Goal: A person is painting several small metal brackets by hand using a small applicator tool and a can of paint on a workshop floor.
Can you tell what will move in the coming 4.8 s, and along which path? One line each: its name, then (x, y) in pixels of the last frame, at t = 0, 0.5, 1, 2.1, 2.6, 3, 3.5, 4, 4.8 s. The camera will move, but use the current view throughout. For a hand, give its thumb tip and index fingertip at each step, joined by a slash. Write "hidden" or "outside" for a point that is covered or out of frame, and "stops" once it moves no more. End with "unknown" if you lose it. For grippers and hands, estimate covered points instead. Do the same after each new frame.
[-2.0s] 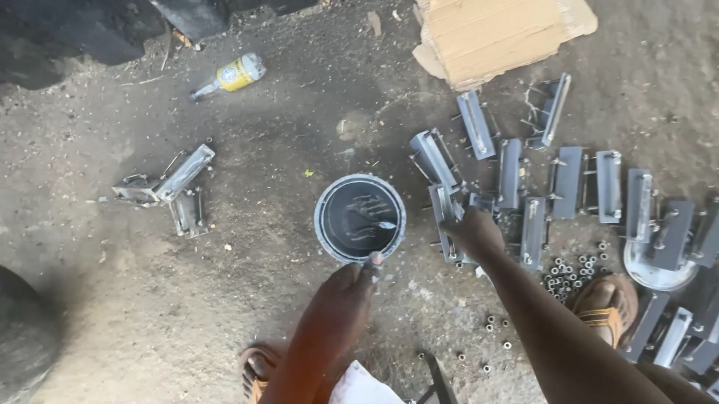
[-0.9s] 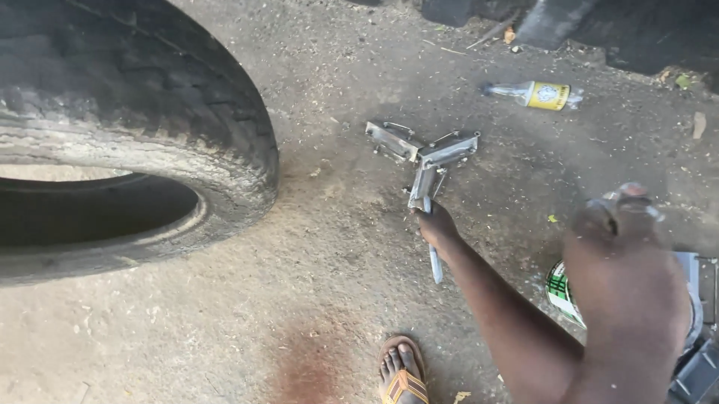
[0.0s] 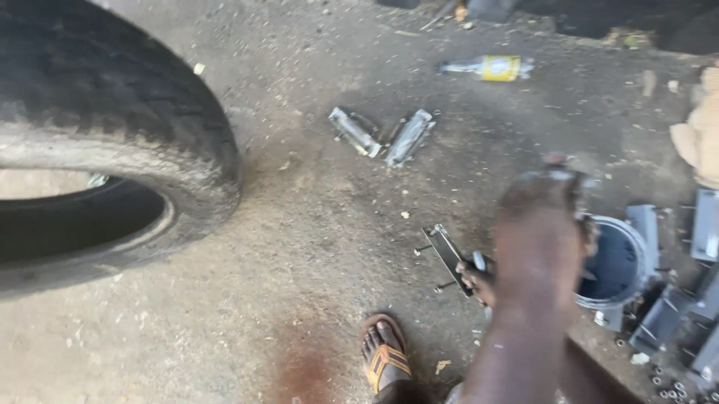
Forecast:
grey paint-covered brush: (484, 281) outside outside outside outside outside outside outside outside
unpainted metal bracket with bolts: (448, 259) outside outside (666, 338) (619, 315) (601, 300) (616, 312) (595, 290) (597, 297)
left hand: (477, 158)/(485, 155) (595, 274)/(609, 272) (599, 354)/(596, 338) outside (613, 274)/(665, 288) (576, 298)/(584, 291) (615, 291)/(602, 296) (576, 264)/(586, 268) (599, 274)/(597, 282)
right hand: (546, 237)/(544, 213) outside outside outside outside outside outside outside outside

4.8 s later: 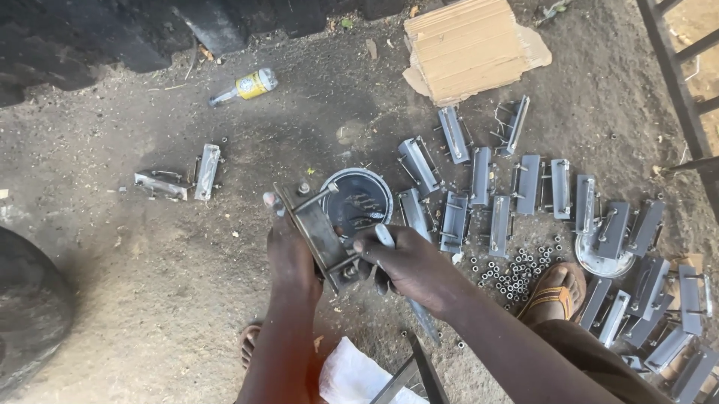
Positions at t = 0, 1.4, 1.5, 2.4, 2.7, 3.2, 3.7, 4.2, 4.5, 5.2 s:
grey paint-covered brush: (407, 283) (407, 282) (407, 282) (406, 280) (406, 291) (404, 290) (421, 261) (417, 261) stops
unpainted metal bracket with bolts: (319, 236) (324, 238) (320, 234) (322, 232) (317, 233) (318, 236) (346, 242) stops
left hand: (294, 220)/(315, 225) (293, 215)/(310, 219) (288, 215)/(305, 217) (294, 218)/(307, 217) (280, 215)/(304, 218) (284, 211)/(307, 211) (329, 205)/(341, 207) (328, 206)/(342, 207) (334, 207)/(347, 209) (335, 207)/(348, 209)
right hand: (361, 252)/(357, 243) (363, 251)/(354, 243) (364, 254)/(355, 245) (368, 250)/(363, 237) (363, 253)/(360, 252) (362, 253)/(360, 251) (381, 221)/(381, 221) (381, 219)/(384, 220) (381, 223)/(380, 219) (387, 218)/(374, 217)

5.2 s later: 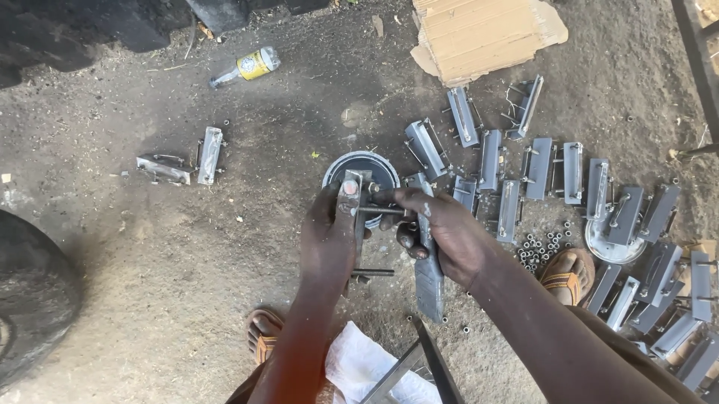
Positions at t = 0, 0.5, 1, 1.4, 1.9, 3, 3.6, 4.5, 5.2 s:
grey paint-covered brush: (427, 249) (425, 250) (443, 241) (439, 236) (421, 204) (425, 201) (426, 201) (440, 239) (444, 245)
unpainted metal bracket with bolts: (357, 227) (355, 223) (367, 222) (380, 223) (364, 219) (362, 215) (359, 216) (372, 222) (372, 221)
left hand: (344, 190)/(356, 193) (344, 187)/(349, 182) (361, 208)/(358, 204) (379, 215)/(363, 206) (361, 205)/(351, 204) (354, 202)/(352, 205) (355, 200)/(353, 204) (374, 208)/(364, 214) (374, 206)/(365, 213)
right hand: (398, 202)/(383, 201) (397, 203)/(382, 201) (408, 207)/(402, 203) (390, 211)/(391, 206) (402, 207)/(386, 201) (402, 213)/(377, 196) (397, 212)/(380, 208) (392, 220)/(395, 215) (395, 196)/(395, 213)

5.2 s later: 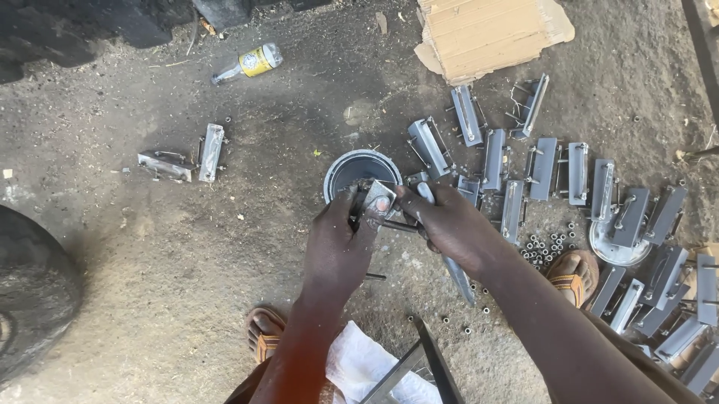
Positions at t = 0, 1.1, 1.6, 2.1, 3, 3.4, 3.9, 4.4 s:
grey paint-covered brush: (447, 245) (444, 237) (425, 257) (384, 242) (404, 217) (389, 236) (390, 230) (400, 225)
unpainted metal bracket with bolts: (374, 220) (362, 220) (325, 222) (318, 227) (311, 225) stops
left hand: (376, 205)/(366, 211) (357, 201)/(357, 201) (285, 200)/(312, 196) (275, 210)/(301, 205) (261, 206)/(293, 202) (265, 204)/(296, 198) (271, 207)/(300, 201) (267, 209)/(292, 205)
right hand: (398, 194)/(397, 211) (410, 203)/(405, 204) (395, 229)/(381, 226) (349, 252)/(369, 241) (376, 238)/(386, 227) (351, 252)/(363, 235) (356, 248)/(375, 237) (364, 241)/(385, 236)

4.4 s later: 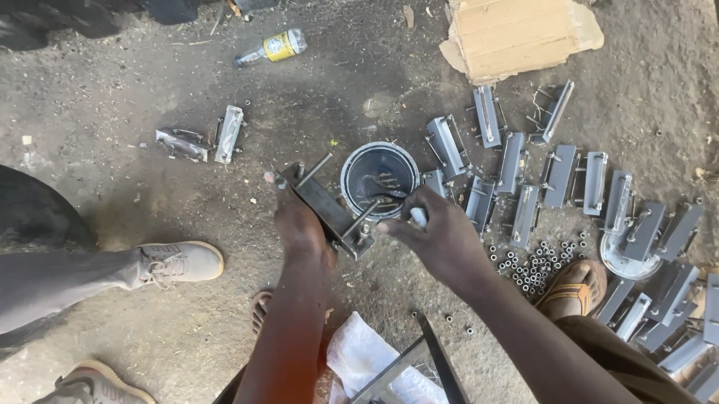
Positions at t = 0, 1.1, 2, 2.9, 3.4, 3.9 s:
grey paint-covered brush: (419, 218) (400, 230) (422, 219) (401, 228) (403, 228) (416, 256)
unpainted metal bracket with bolts: (328, 211) (331, 209) (334, 208) (339, 210) stops
left hand: (286, 192)/(310, 191) (288, 186)/(317, 187) (294, 189)/(316, 184) (300, 192)/(319, 184) (299, 190)/(314, 183) (310, 192)/(324, 187)
right hand: (382, 231)/(403, 227) (367, 238)/(392, 232) (387, 229)/(408, 229) (371, 235)/(390, 234) (378, 238)/(379, 230) (382, 246)/(375, 241)

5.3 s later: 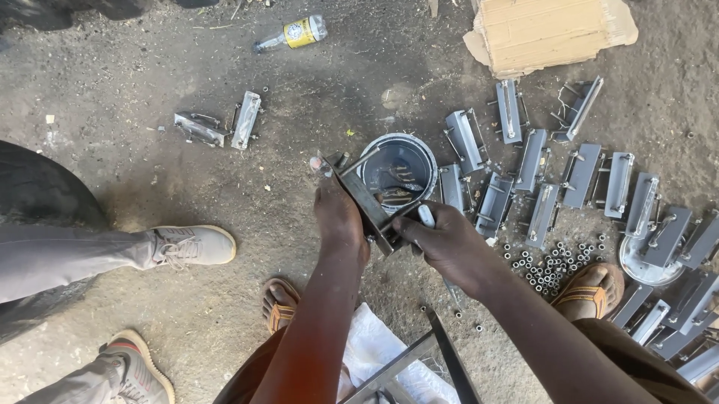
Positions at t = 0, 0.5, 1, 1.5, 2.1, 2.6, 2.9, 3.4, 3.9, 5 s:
grey paint-covered brush: (440, 258) (440, 257) (434, 213) (439, 211) (443, 254) (493, 266) (502, 289) (516, 252) (496, 268) (471, 214)
unpainted metal bracket with bolts: (365, 204) (367, 204) (366, 201) (371, 201) (371, 202) (397, 207) (422, 212) (421, 218) (440, 225) (444, 194)
left hand: (328, 180)/(350, 177) (330, 180)/(353, 177) (329, 172)/(353, 175) (335, 170)/(358, 174) (338, 162)/(365, 165) (377, 156)/(404, 166) (405, 161)/(425, 167) (434, 175)/(418, 190) (446, 177)/(436, 193) (437, 191)/(436, 178)
right hand: (401, 236)/(398, 239) (403, 234)/(400, 236) (404, 223)/(412, 221) (406, 229)/(414, 223) (417, 228)/(410, 222) (496, 212)/(482, 209) (527, 254)/(524, 254) (516, 213)/(513, 209) (447, 231)/(455, 218) (444, 224)/(451, 228)

